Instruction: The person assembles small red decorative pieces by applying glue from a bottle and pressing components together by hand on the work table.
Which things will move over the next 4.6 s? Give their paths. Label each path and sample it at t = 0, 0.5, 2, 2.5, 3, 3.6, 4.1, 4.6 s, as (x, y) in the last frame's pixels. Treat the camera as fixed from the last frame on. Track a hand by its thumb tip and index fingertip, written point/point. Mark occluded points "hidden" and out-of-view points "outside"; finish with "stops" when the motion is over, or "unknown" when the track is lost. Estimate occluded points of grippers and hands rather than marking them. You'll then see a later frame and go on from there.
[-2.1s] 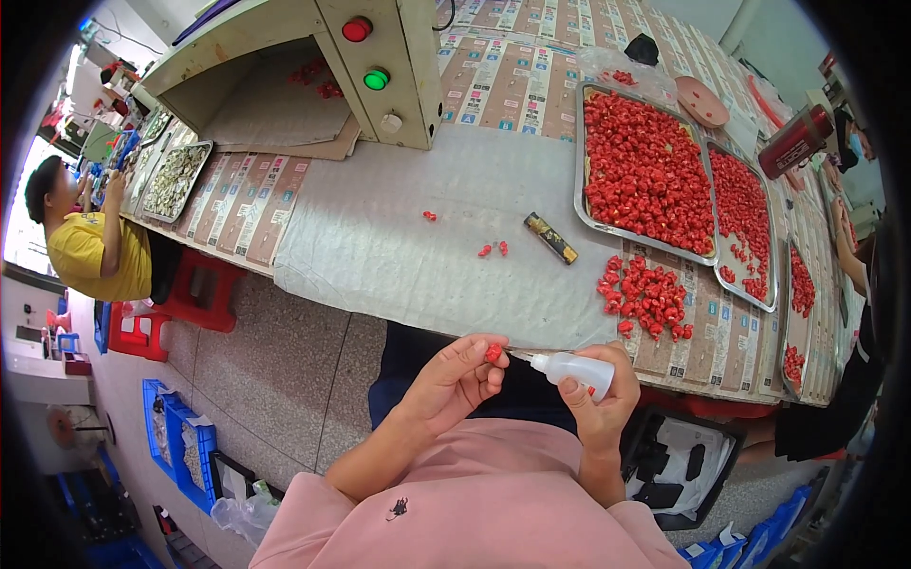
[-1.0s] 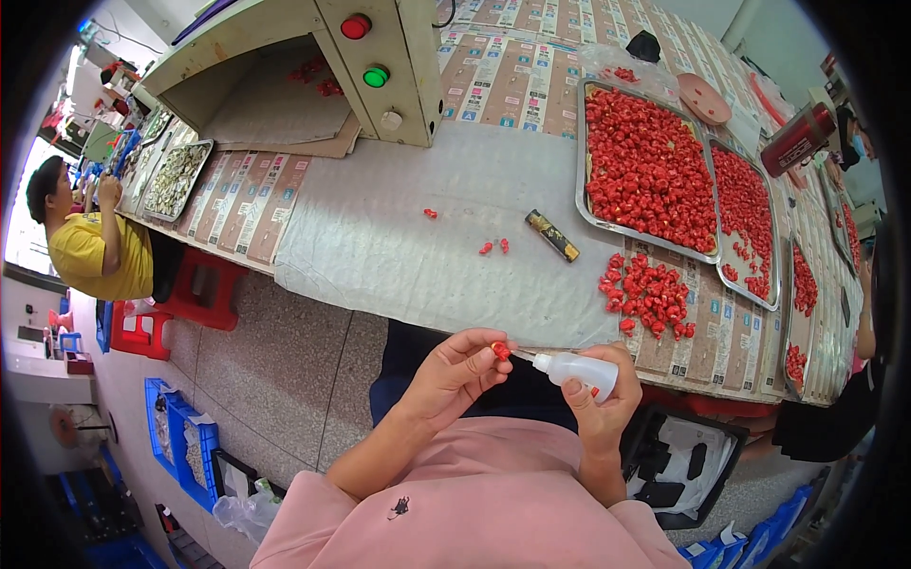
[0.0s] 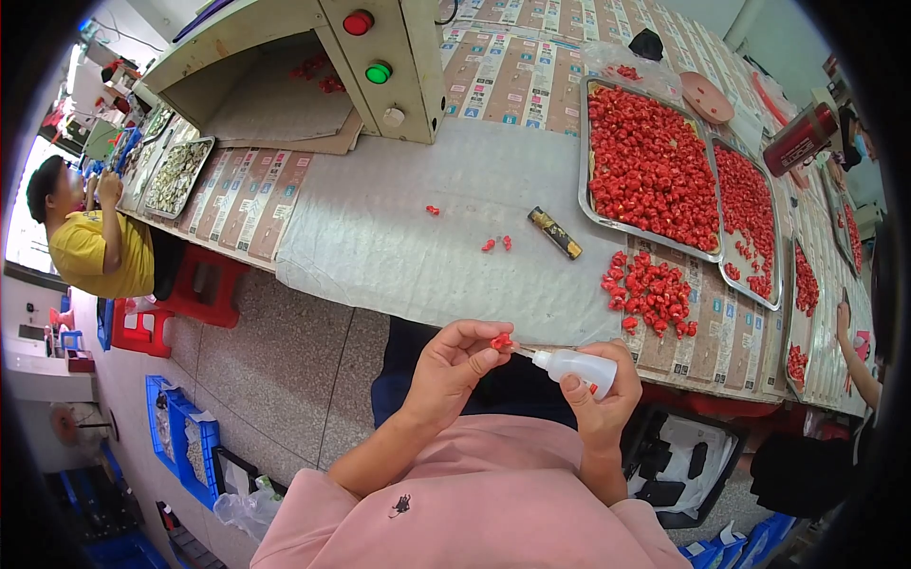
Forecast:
white plastic glue bottle: (581, 371) (579, 342) (557, 254) stops
round red decorative piece: (501, 341) (492, 339) (434, 341) (441, 347) (476, 354) (497, 369) (501, 373) (503, 374)
small red component: (507, 243) (507, 243) hidden hidden (509, 356) (502, 373) stops
left hand: (495, 352)/(495, 333) (484, 350)/(485, 331) (429, 352)/(437, 330) (435, 357)/(442, 336) (467, 360)/(472, 342) (488, 374)/(497, 358) (498, 379)/(502, 362) (500, 380)/(505, 364)
right hand: (562, 377)/(585, 354) (562, 348)/(584, 331) (478, 260)/(482, 245) (481, 260)/(484, 251) (506, 370)/(502, 355) (514, 379)/(516, 366) (514, 377)/(521, 366) (515, 379)/(522, 374)

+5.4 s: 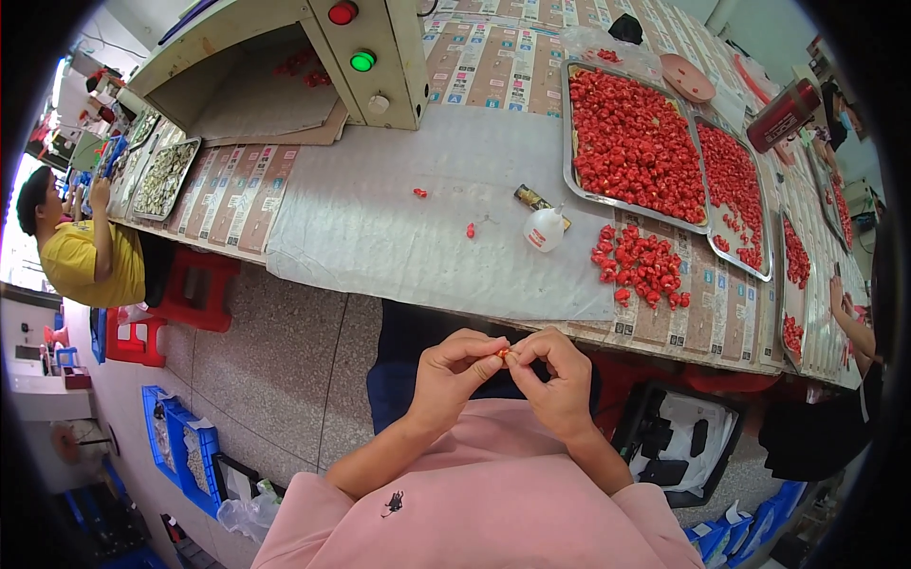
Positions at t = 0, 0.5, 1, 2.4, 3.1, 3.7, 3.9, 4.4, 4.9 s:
round red decorative piece: (503, 353) (505, 355) (518, 365) (570, 390) (560, 345) (551, 344) stops
small red component: (507, 353) (509, 355) (523, 365) (574, 391) (564, 346) (555, 343) stops
left hand: (498, 360)/(504, 343) (502, 363)/(507, 346) (512, 372)/(519, 354) (561, 398)/(571, 385) (553, 352)/(562, 340) (545, 350)/(553, 339) stops
right hand: (514, 358)/(524, 360) (515, 359)/(528, 362) (531, 374)/(536, 359) (580, 400)/(585, 397) (571, 355)/(574, 352) (561, 353)/(565, 350) stops

